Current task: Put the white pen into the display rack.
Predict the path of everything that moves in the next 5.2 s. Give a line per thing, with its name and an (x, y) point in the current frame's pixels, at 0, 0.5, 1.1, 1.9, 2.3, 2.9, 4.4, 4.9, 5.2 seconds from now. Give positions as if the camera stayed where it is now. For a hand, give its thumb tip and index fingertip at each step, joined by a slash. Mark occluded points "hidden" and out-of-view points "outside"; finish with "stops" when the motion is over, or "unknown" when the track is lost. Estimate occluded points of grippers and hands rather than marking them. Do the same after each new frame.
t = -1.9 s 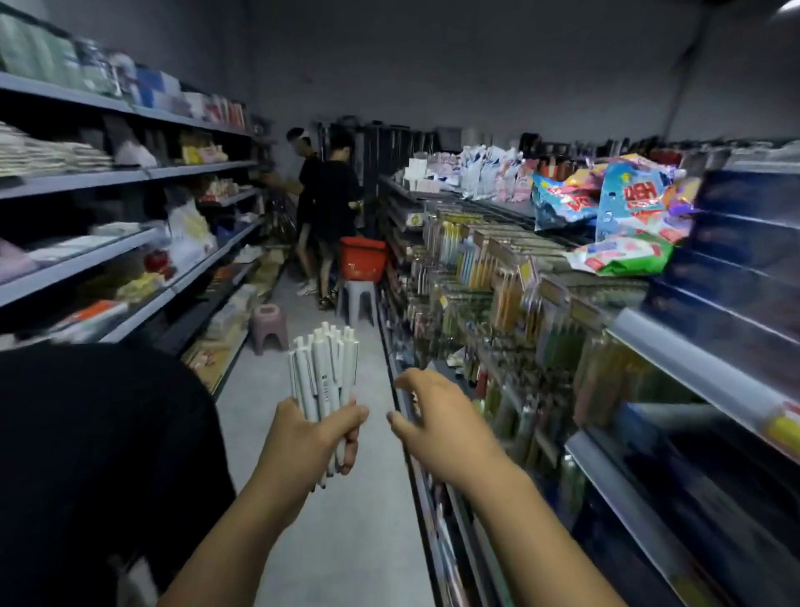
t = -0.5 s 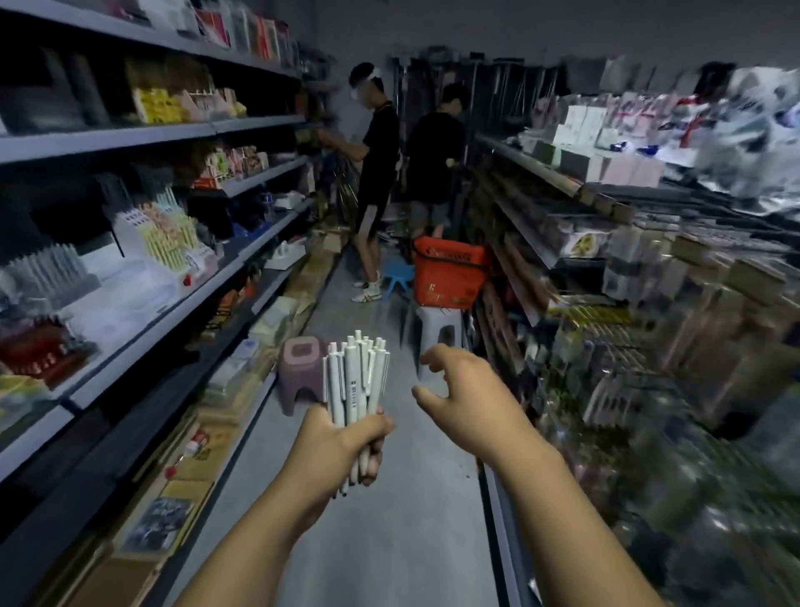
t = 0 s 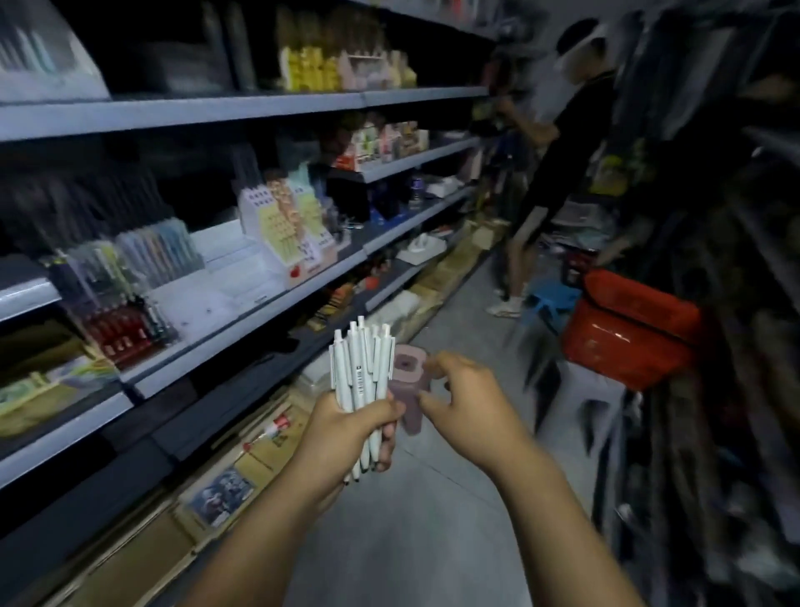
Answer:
bunch of white pens: (362, 384) (273, 280) (245, 252) (201, 255) (192, 261) (187, 259) stops
white pen: hidden hidden hidden (218, 241) (203, 224) (192, 238) (195, 227) stops
left hand: (403, 409)/(395, 410) (305, 285)/(301, 298) (267, 248)/(268, 260) (215, 254)/(225, 255) (209, 254)/(210, 262) (201, 257)/(208, 259) (196, 255)/(208, 257) (200, 257)/(209, 259) (203, 250)/(210, 252)
right hand: (424, 394)/(427, 372) (295, 291)/(294, 276) (273, 243)/(269, 241) (218, 224)/(221, 231) (204, 215)/(208, 220) (191, 234)/(200, 238) (203, 221)/(205, 228) (199, 221)/(208, 230) (195, 233)/(212, 237)

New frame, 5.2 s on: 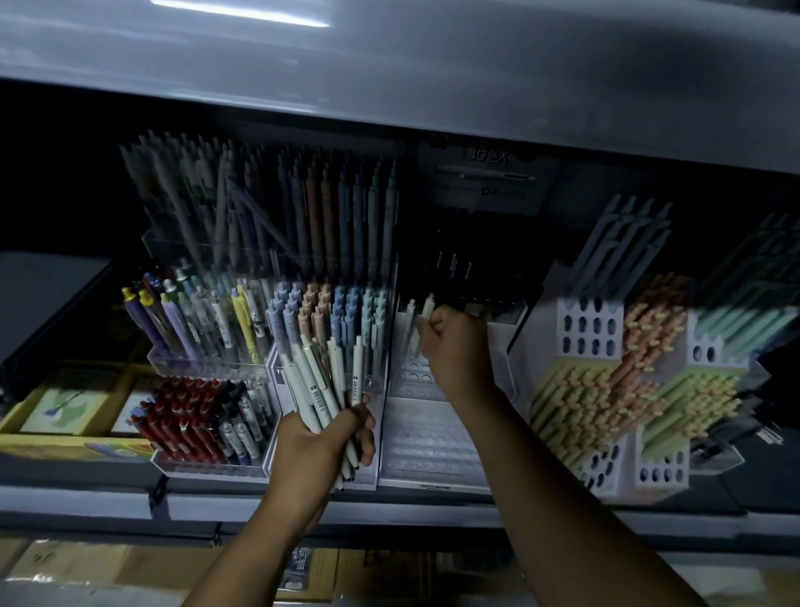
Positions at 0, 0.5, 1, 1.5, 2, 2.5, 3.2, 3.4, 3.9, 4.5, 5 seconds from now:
bunch of white pens: (326, 402) (326, 404) (336, 406) (334, 411) (335, 411) (348, 394) (330, 399) (328, 404) (334, 405) (343, 405) (359, 394)
white pen: hidden hidden hidden hidden hidden hidden (453, 315) (440, 322) (431, 330) stops
left hand: (361, 406)/(371, 415) (363, 406)/(367, 409) (365, 415)/(375, 419) (363, 418)/(374, 421) (363, 419)/(374, 425) (374, 405)/(385, 413) (362, 407)/(367, 417) (362, 409)/(366, 416) (367, 410)/(371, 415) (375, 414)/(379, 419) (387, 406)/(403, 422)
right hand: (418, 316)/(436, 342) (414, 321)/(428, 336) (417, 320)/(427, 320) (414, 317)/(427, 330) (414, 319)/(424, 325) (398, 366)/(395, 371) (463, 306)/(460, 318) (445, 308)/(448, 329) (431, 320)/(446, 342) (425, 329)/(434, 343) (395, 370)/(391, 369)

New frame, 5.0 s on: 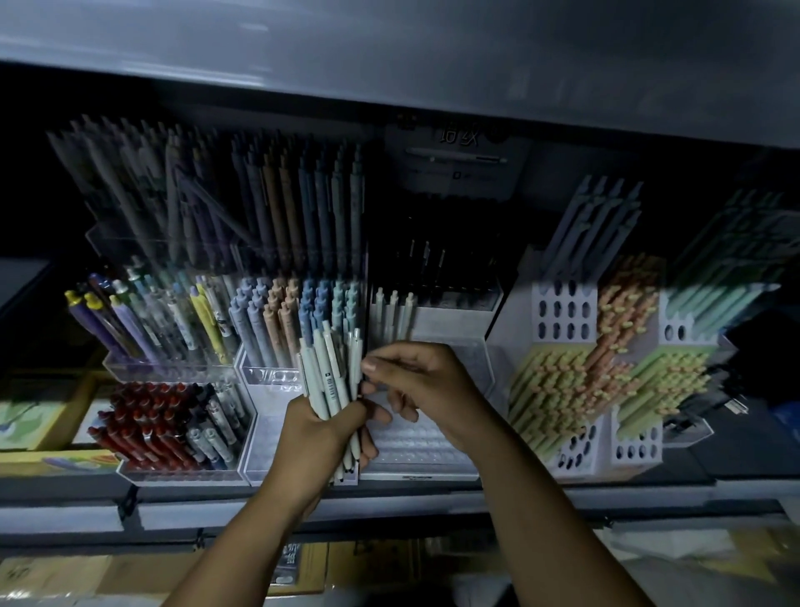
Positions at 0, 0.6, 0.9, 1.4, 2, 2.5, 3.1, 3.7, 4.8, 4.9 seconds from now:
bunch of white pens: (332, 392) (333, 403) (325, 404) (325, 406) (329, 406) (341, 400) (348, 406) (344, 409) (355, 406) (356, 407)
white pen: (356, 369) (435, 321) (440, 308) (418, 321) stops
white pen: hidden hidden hidden hidden hidden hidden (403, 359) (438, 323) (430, 324) (430, 324)
left hand: (363, 402)/(379, 417) (365, 417)/(371, 418) (362, 407)/(365, 428) (367, 414)/(371, 414) (365, 416)/(367, 417) (381, 408)/(373, 422) (390, 413)/(376, 437) (380, 416)/(372, 420) (377, 409)/(397, 433) (379, 414)/(403, 434)
right hand: (368, 365)/(364, 364) (454, 305)/(444, 320) (448, 298)/(443, 315) (421, 310)/(435, 329) (420, 316)/(434, 335) (375, 366)/(382, 384) (421, 345)/(418, 353) (445, 325)/(454, 339) (387, 377)/(388, 385) (383, 385)/(385, 388)

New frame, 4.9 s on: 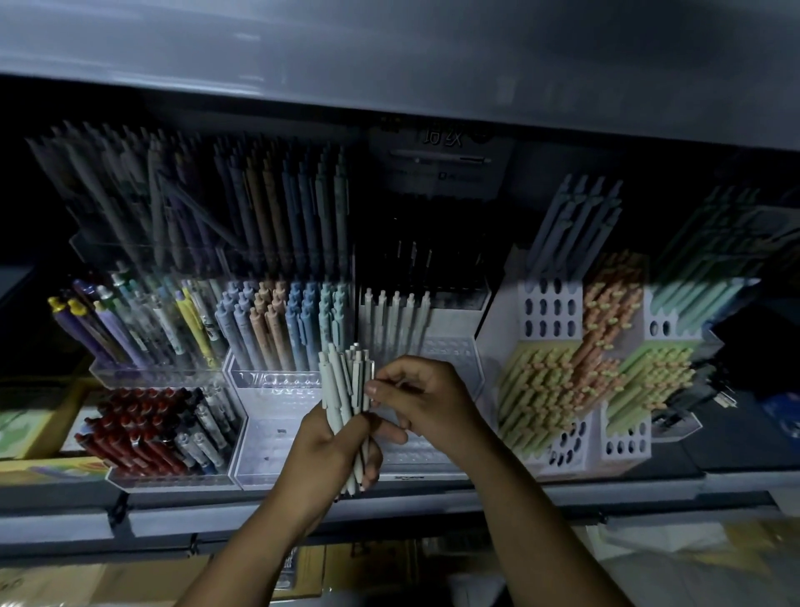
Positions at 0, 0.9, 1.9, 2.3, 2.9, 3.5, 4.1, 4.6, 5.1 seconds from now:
bunch of white pens: (345, 408) (323, 407) (336, 409) (340, 407) (325, 411) (325, 410) (324, 414) (343, 410) (374, 410)
white pen: (370, 394) (444, 316) (433, 322) stops
left hand: (368, 415)/(392, 434) (350, 404)/(370, 413) (359, 408)/(372, 413) (363, 406)/(376, 413) (351, 402)/(368, 415) (352, 400)/(366, 395) (355, 412)/(370, 400) (372, 408)/(386, 396) (406, 418)/(414, 407)
right hand: (371, 386)/(374, 389) (458, 304)/(458, 322) (431, 315)/(446, 331) (391, 361)/(393, 381) (467, 306)/(466, 319) (465, 303)/(468, 324) (450, 315)/(460, 336) (403, 360)/(407, 371) (413, 349)/(418, 361)

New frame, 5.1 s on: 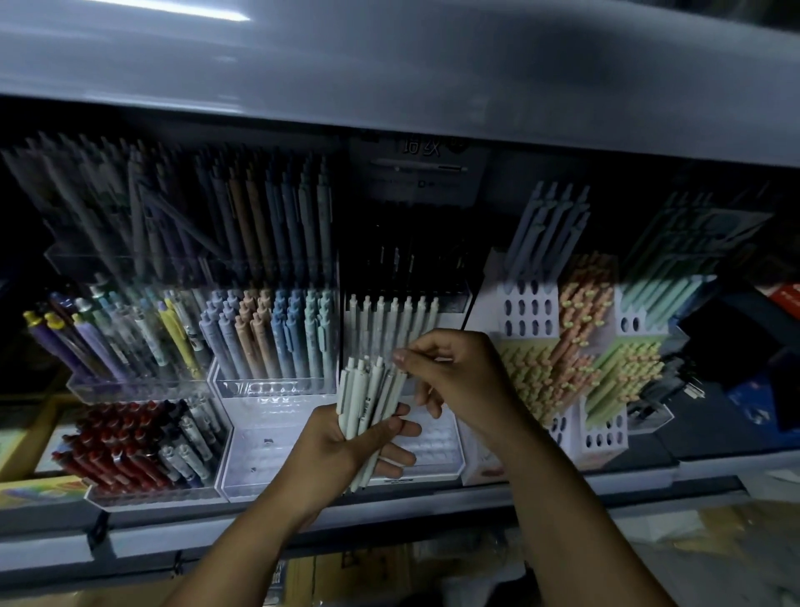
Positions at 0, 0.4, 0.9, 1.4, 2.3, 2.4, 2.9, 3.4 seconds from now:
bunch of white pens: (361, 413) (361, 410) (326, 405) (331, 405) (332, 411) (334, 412) (337, 410) (345, 416)
white pen: (388, 413) (399, 384) (441, 321) stops
left hand: (393, 420)/(401, 409) (388, 414)/(401, 406) (359, 394)/(374, 394) (361, 400)/(374, 403) (360, 407)/(376, 412) (361, 407)/(377, 412) (368, 405)/(383, 411) (379, 412)/(392, 428)
right hand: (399, 352)/(404, 363) (410, 352)/(408, 356) (470, 284)/(461, 297) (460, 289)/(457, 310) (463, 318)/(456, 323) (467, 313)/(459, 325) (417, 355)/(416, 356) (377, 362)/(373, 371)

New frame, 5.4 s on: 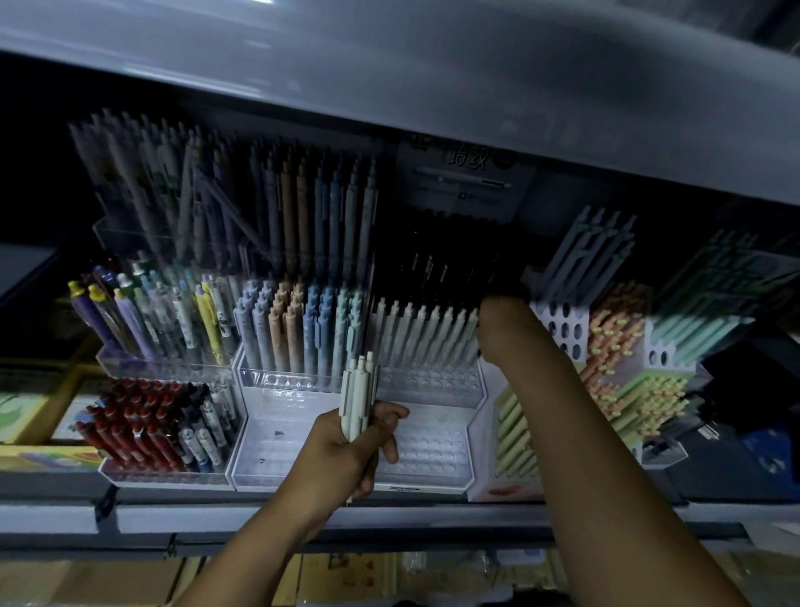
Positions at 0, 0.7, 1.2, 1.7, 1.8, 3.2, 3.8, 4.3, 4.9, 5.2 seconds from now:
bunch of white pens: (358, 413) (357, 413) (357, 416) (355, 417) (356, 418) (328, 416) (327, 417) (323, 417) (319, 418) (316, 417)
white pen: (474, 348) hidden hidden hidden hidden (486, 334) stops
white pen: hidden hidden hidden hidden hidden (369, 382) (379, 369) (407, 320) (378, 340) (378, 340)
left hand: (385, 412)/(401, 414) (384, 415)/(400, 417) (386, 416)/(401, 418) (384, 418)/(398, 421) (386, 420)/(400, 421) (369, 416)/(384, 426) (365, 411)/(376, 438) (352, 407)/(367, 417) (350, 411)/(362, 419) (346, 405)/(358, 414)
right hand: (492, 310)/(492, 310) (498, 322)/(489, 324) (493, 328)/(501, 298) (461, 365)/(482, 302) (460, 360)/(481, 303) (383, 363)/(377, 372) (391, 348)/(380, 348) (423, 309)/(413, 317) (385, 328)/(392, 344) (385, 331)/(395, 350)

